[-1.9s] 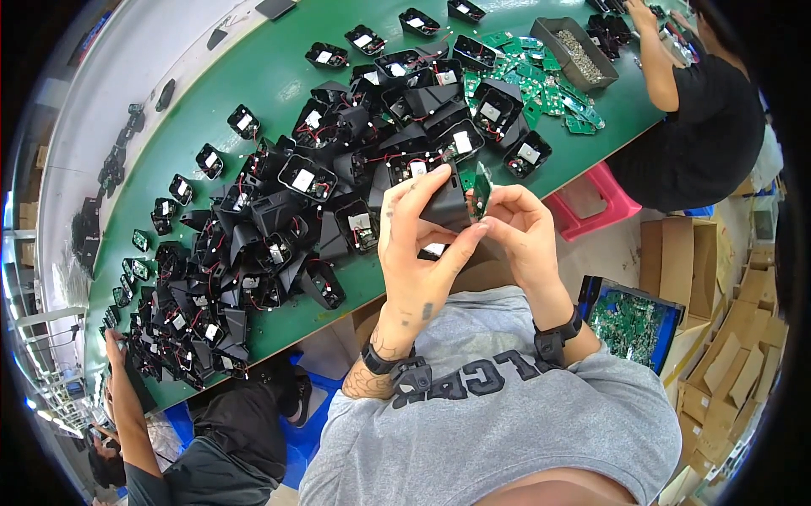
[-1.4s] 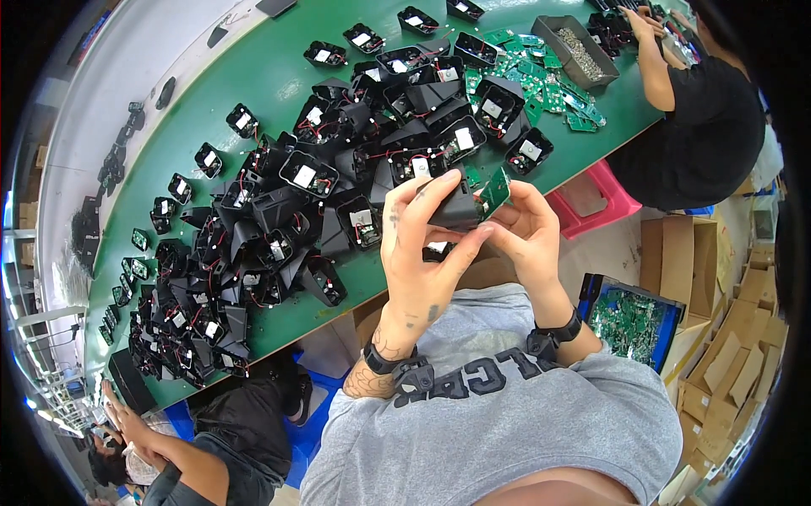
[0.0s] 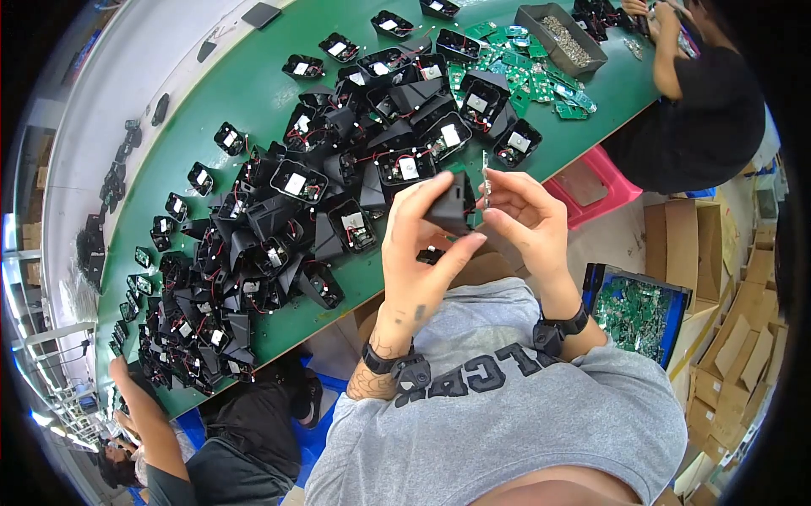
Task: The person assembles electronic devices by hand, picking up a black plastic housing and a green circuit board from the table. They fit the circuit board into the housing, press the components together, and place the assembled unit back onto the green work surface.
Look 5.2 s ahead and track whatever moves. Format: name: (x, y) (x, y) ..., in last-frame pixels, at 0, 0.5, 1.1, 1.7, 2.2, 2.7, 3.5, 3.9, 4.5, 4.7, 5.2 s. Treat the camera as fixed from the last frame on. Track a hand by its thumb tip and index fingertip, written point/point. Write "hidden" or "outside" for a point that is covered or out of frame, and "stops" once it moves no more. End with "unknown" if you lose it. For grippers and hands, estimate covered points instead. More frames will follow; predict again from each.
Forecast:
black plastic housing: (450, 205) (445, 199) (450, 205) (454, 209) (447, 208) (445, 208) (438, 226) (447, 229) (460, 236) (465, 237) (457, 225)
green circuit board: (485, 185) (464, 196) (461, 206) (464, 212) (465, 216) (519, 221) (551, 233) (508, 224) (514, 212) (513, 216) (459, 216)
left hand: (481, 241)/(448, 178) (456, 222)/(424, 166) (467, 226)/(432, 167) (468, 227)/(437, 171) (462, 221)/(432, 166) (464, 231)/(424, 170) (474, 255)/(437, 198) (477, 258)/(446, 203) (482, 266)/(464, 213) (483, 266)/(467, 212) (460, 224)/(442, 187)
right hand: (487, 217)/(488, 172) (493, 231)/(487, 199) (493, 229)/(487, 212) (491, 231)/(493, 220) (484, 244)/(489, 218) (526, 239)/(501, 173) (564, 244)/(523, 186) (511, 251)/(509, 187) (512, 232)/(517, 178) (513, 236)/(517, 181) (484, 233)/(482, 215)

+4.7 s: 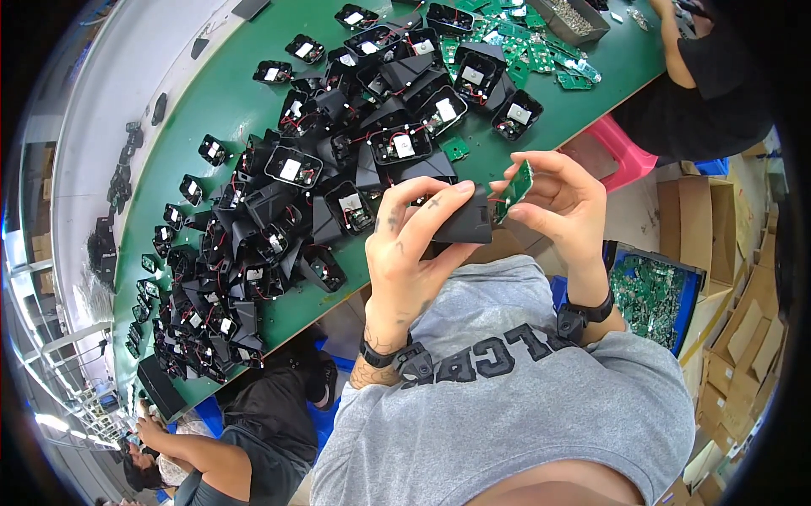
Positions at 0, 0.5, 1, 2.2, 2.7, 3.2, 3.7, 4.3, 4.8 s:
black plastic housing: (461, 215) (455, 202) (447, 199) (443, 202) (446, 210) (441, 212) (456, 198) (467, 205) (439, 211)
green circuit board: (513, 191) (455, 192) (450, 195) (461, 192) (466, 203) (480, 201) (463, 199) (468, 203) (438, 213)
left hand: (482, 245)/(460, 189) (456, 202)/(438, 163) (448, 202)/(429, 157) (455, 212)/(436, 153) (464, 221)/(453, 167) (464, 234)/(438, 189) (462, 219)/(445, 162) (463, 226)/(434, 154) (432, 228)/(427, 174)
right hand: (513, 212)/(516, 154) (482, 210)/(478, 191) (478, 205)/(469, 181) (478, 205)/(487, 196) (480, 209)/(479, 194) (493, 200)/(488, 198) (481, 207)/(486, 193) (471, 202)/(456, 164) (454, 205)/(437, 165)

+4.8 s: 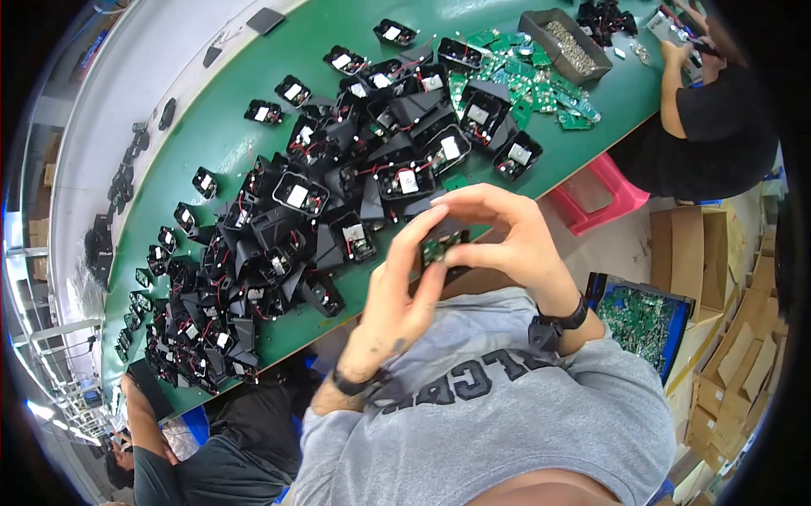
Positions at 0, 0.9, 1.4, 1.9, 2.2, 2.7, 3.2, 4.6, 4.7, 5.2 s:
black plastic housing: (440, 248) (204, 185) stops
green circuit board: (438, 249) (204, 183) stops
black plastic housing: (157, 266) (157, 266) (168, 254) (103, 246) (212, 253) (386, 278) (394, 279) (399, 255) (399, 255) (398, 262)
green circuit board: hidden hidden (591, 116) (618, 103) (462, 218) (411, 294) (414, 283) (399, 250) stops
left hand: (433, 266)/(432, 215) (219, 145)/(200, 140) (165, 262)/(159, 262) (116, 259)/(105, 243) (230, 303)/(196, 215) (400, 323)/(380, 251) (412, 326)/(394, 252) (419, 275)/(385, 226) (419, 274)/(385, 226) (416, 264)/(386, 238)
right hand: (455, 246)/(442, 207) (577, 109)/(581, 104) (597, 110)/(600, 101) (624, 103)/(628, 92) (476, 184)/(462, 146) (426, 270)/(405, 254) (426, 255)/(408, 236) (429, 251)/(424, 241) (429, 249)/(424, 239) (424, 249)/(423, 249)

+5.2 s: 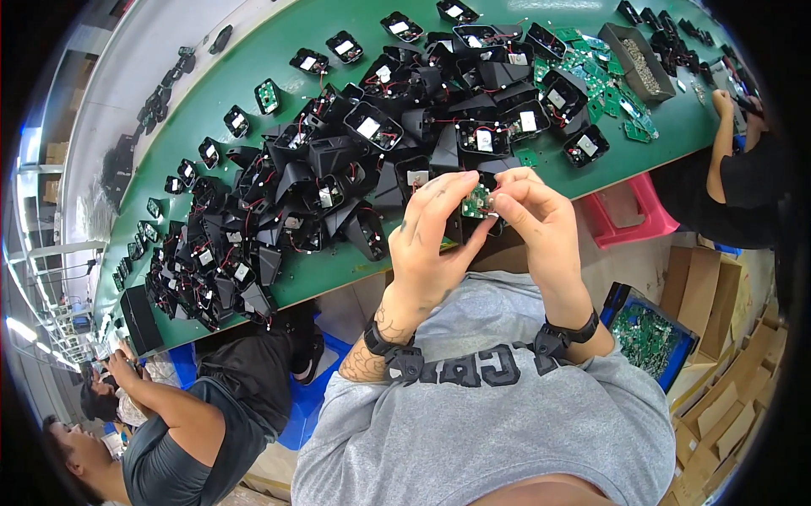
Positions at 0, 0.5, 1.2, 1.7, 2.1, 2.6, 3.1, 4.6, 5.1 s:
black plastic housing: (466, 213) (479, 222) (485, 234) (459, 202) (475, 199) (484, 200) (493, 206) (332, 45) (318, 52)
green circuit board: (476, 202) (490, 213) (493, 214) (475, 206) (498, 201) (489, 204) (494, 209) (333, 42) (318, 51)
left hand: (486, 217)/(475, 177) (489, 220)/(493, 189) (503, 232)/(493, 185) (495, 230)/(459, 171) (484, 224)/(483, 168) (485, 220)/(470, 156) (494, 231)/(469, 155) (337, 50)/(325, 35) (177, 115)/(177, 118)
right hand: (497, 204)/(494, 205) (499, 206)/(494, 210) (504, 212)/(504, 204) (500, 208)/(502, 197) (513, 200)/(511, 189) (506, 212)/(514, 193) (502, 212)/(493, 165) (650, 121)/(650, 121) (675, 140)/(674, 136)

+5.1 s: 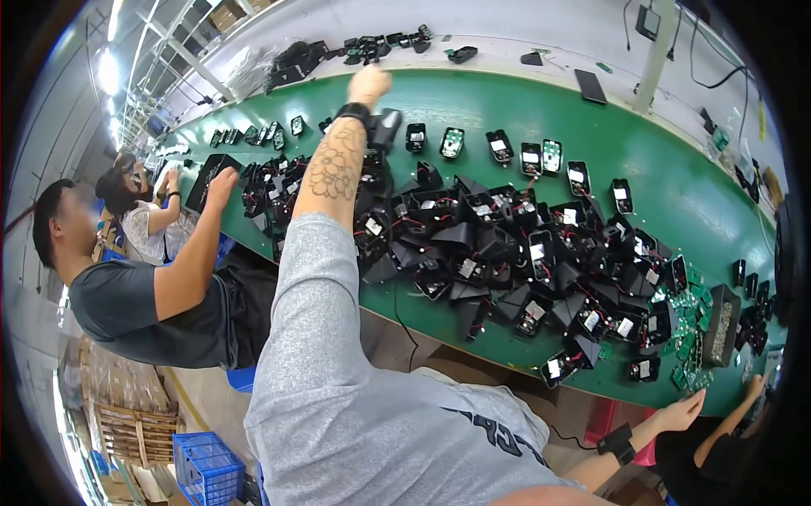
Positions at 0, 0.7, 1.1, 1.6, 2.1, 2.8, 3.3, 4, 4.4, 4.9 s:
black plastic housing: (326, 125) (328, 131) (332, 117) (546, 255) (587, 326) (581, 321) (582, 325) (581, 326) (574, 343) (567, 344)
green circuit board: (693, 392) (705, 398) (714, 408) (591, 365) (574, 382) (584, 384) (572, 370) (580, 374) (587, 353) (580, 354)
left hand: (392, 81)/(388, 82) (332, 134)/(321, 125) (331, 116)/(328, 118) (537, 251)/(566, 234) (587, 351)/(604, 299) (584, 341)/(600, 291) (584, 352)/(598, 301) (583, 352)/(598, 304) (578, 374)/(598, 319) (571, 383)/(597, 326)
right hand: (701, 397)/(703, 393) (702, 410)/(706, 404) (707, 424)/(713, 415) (595, 370)/(602, 364) (583, 391)/(591, 385) (590, 391)/(599, 385) (581, 378)/(590, 370) (588, 380)/(594, 374) (596, 362)/(604, 352) (580, 376)/(586, 368)

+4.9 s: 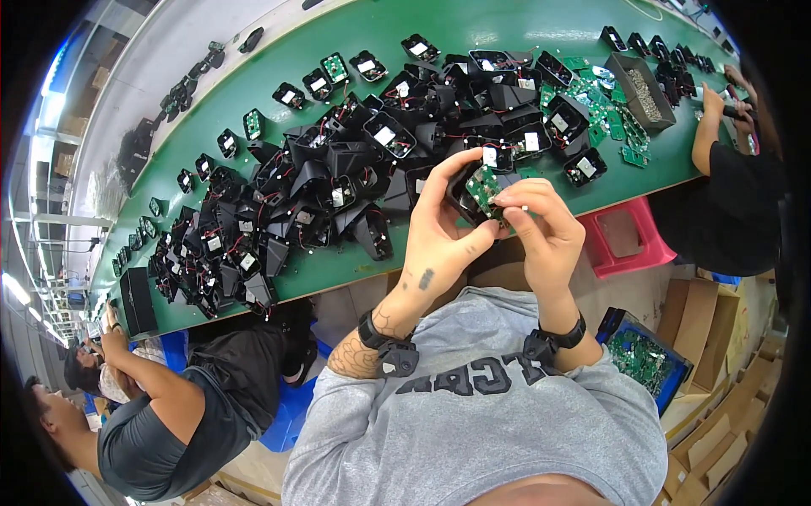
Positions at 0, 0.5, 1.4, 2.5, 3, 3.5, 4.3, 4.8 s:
black plastic housing: (471, 194) (465, 202) (468, 212) (482, 227) (483, 226) (490, 206) (493, 215) (392, 40)
green circuit board: (485, 191) (482, 195) (499, 203) (510, 221) (502, 222) (498, 219) (492, 215) (393, 37)
left hand: (500, 225)/(481, 152) (488, 208)/(464, 170) (483, 223)/(499, 181) (489, 242)/(517, 201) (488, 245)/(494, 193) (487, 219)/(494, 174) (497, 231)/(502, 192) (397, 60)/(394, 28)
right hand: (507, 213)/(505, 200) (514, 203)/(511, 188) (508, 227)/(514, 216) (517, 242)/(523, 231) (512, 228)/(515, 214) (507, 222)/(512, 209) (499, 225)/(495, 183) (655, 136)/(648, 131)

